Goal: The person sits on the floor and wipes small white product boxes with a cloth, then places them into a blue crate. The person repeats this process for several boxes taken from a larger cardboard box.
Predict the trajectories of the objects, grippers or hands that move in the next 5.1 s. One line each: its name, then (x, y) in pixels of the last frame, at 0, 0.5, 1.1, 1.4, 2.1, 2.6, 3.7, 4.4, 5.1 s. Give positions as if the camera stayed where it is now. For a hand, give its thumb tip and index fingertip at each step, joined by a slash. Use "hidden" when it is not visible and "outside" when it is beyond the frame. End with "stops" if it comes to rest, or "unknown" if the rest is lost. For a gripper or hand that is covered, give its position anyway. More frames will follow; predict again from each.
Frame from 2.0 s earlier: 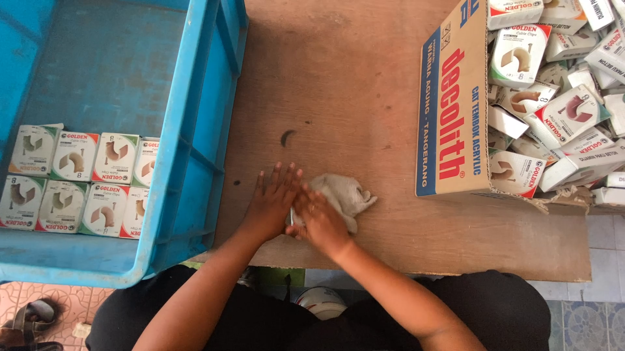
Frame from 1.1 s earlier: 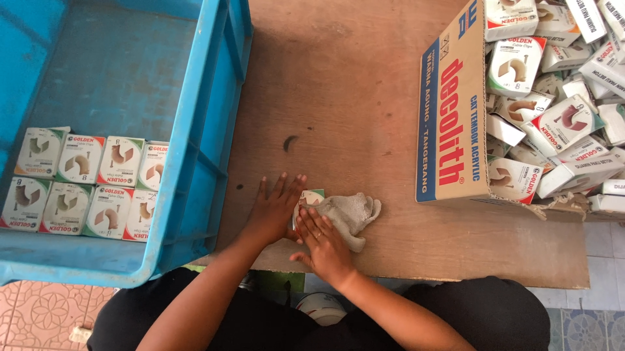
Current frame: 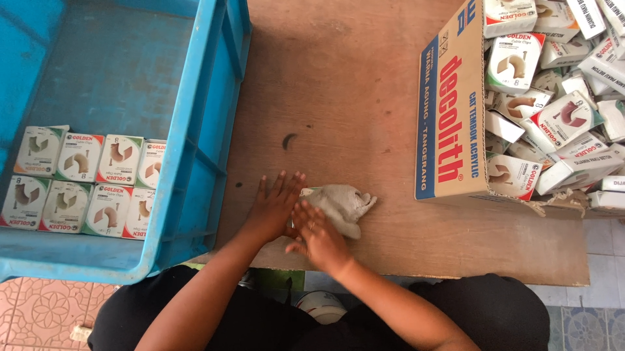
small white cable clip box: (305, 205) (310, 210) (310, 210) (311, 206) (317, 216) (183, 135) (152, 93) (156, 109) (157, 117)
grey cloth work glove: (340, 206) (354, 186) (350, 189) stops
left hand: (297, 235)/(302, 178) (302, 242)/(306, 184) (301, 239)/(304, 187) (300, 232)/(303, 185) (311, 249)/(308, 190) (152, 157)/(153, 86) (136, 110)/(139, 64) (138, 134)/(148, 95) (136, 134)/(147, 104)
right hand: (283, 252)/(290, 213) (324, 214)/(324, 183) (321, 244)/(313, 187) (321, 236)/(317, 186) (333, 249)/(323, 185) (232, 142)/(188, 86) (177, 122)/(162, 62) (175, 138)/(170, 86) (178, 146)/(179, 97)

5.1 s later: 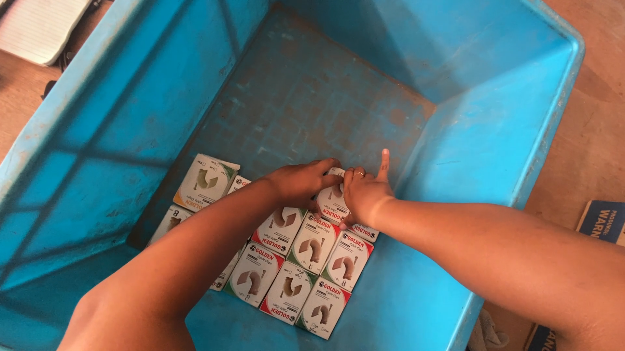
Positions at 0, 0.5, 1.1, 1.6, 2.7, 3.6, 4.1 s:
left hand: (316, 218)/(337, 187) (319, 222)/(339, 190) (352, 208)/(362, 142) (416, 310)/(469, 221) outside outside outside
right hand: (339, 230)/(354, 173) (345, 234)/(360, 176) (344, 212)/(370, 118) (435, 318)/(493, 210) outside outside outside

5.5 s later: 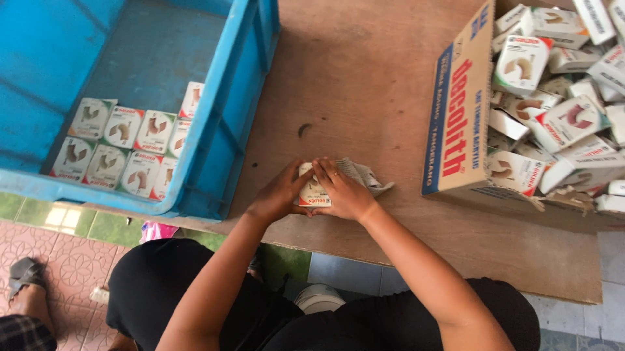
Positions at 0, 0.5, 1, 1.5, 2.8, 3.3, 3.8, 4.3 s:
grey cloth work glove: (361, 176) (361, 176) (359, 173) (357, 177) (352, 187) (350, 190) (350, 193) (348, 180)
left hand: (310, 218)/(317, 168) (312, 221)/(316, 178) (314, 215)/(316, 176) (313, 214)/(311, 174) (306, 216)/(311, 160) (304, 213)/(301, 165) stops
right hand: (315, 217)/(313, 164) (336, 218)/(329, 172) (350, 182)/(342, 179) (329, 186)/(322, 165) (329, 198)/(313, 185) (323, 208)/(305, 197) (325, 211)/(306, 199) (323, 187)/(306, 172)

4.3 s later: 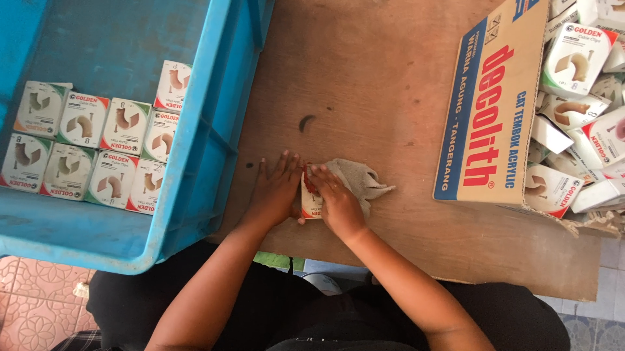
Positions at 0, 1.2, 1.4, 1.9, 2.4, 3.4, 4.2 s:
left hand: (305, 222)/(302, 168) (303, 221)/(308, 164) (300, 218)/(302, 163) (304, 222)/(302, 162) (297, 188)/(301, 165) (304, 222)/(305, 167) (305, 225)/(306, 166)
right hand: (328, 193)/(309, 177) (331, 206)/(310, 191) (326, 212)/(305, 198) (337, 194)/(316, 178) (325, 217)/(310, 201) (332, 203)/(314, 180) (344, 197)/(323, 178)

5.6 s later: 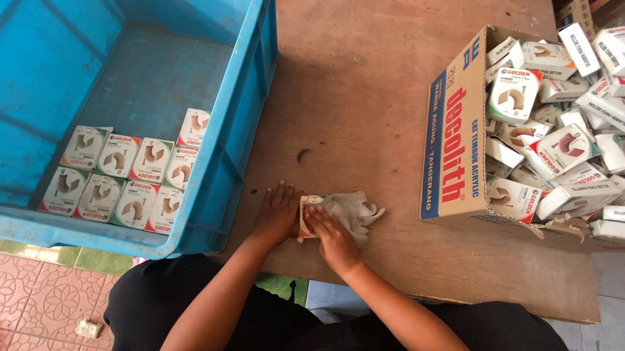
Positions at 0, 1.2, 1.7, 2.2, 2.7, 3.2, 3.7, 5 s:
small white cable clip box: (311, 216) (315, 217) (316, 216) (315, 217) (321, 207) (313, 216) (315, 223) (311, 223)
grey cloth work glove: (350, 214) (359, 210) (367, 203) (363, 207) (363, 207) (363, 207) (363, 207) (355, 221)
left hand: (301, 242)/(301, 194) (303, 241)/(305, 190) (304, 241)/(305, 193) (312, 227)/(306, 194) (318, 217)/(319, 195) (315, 246)/(316, 215) (310, 258)/(314, 209) (309, 251)/(301, 198)
right hand: (327, 234)/(305, 215) (346, 225)/(326, 210) (353, 203)/(339, 184) (317, 248)/(316, 195) (319, 220)/(321, 193) (323, 231)/(319, 223) (324, 247)/(318, 233) (331, 250)/(313, 230)

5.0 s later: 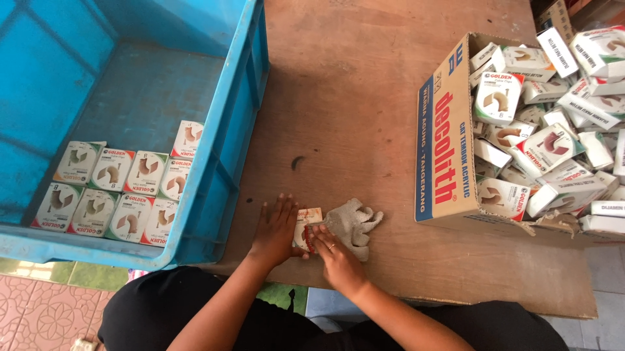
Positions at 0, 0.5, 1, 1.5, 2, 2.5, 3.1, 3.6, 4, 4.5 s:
right hand: (328, 255)/(310, 237) (322, 261)/(307, 241) (314, 246)/(308, 227) (318, 250)/(310, 232) (310, 251)/(308, 235) (304, 244)/(296, 229) (317, 248)/(303, 238) (317, 236)/(304, 219) (315, 256)/(302, 244) (316, 230)/(305, 214)

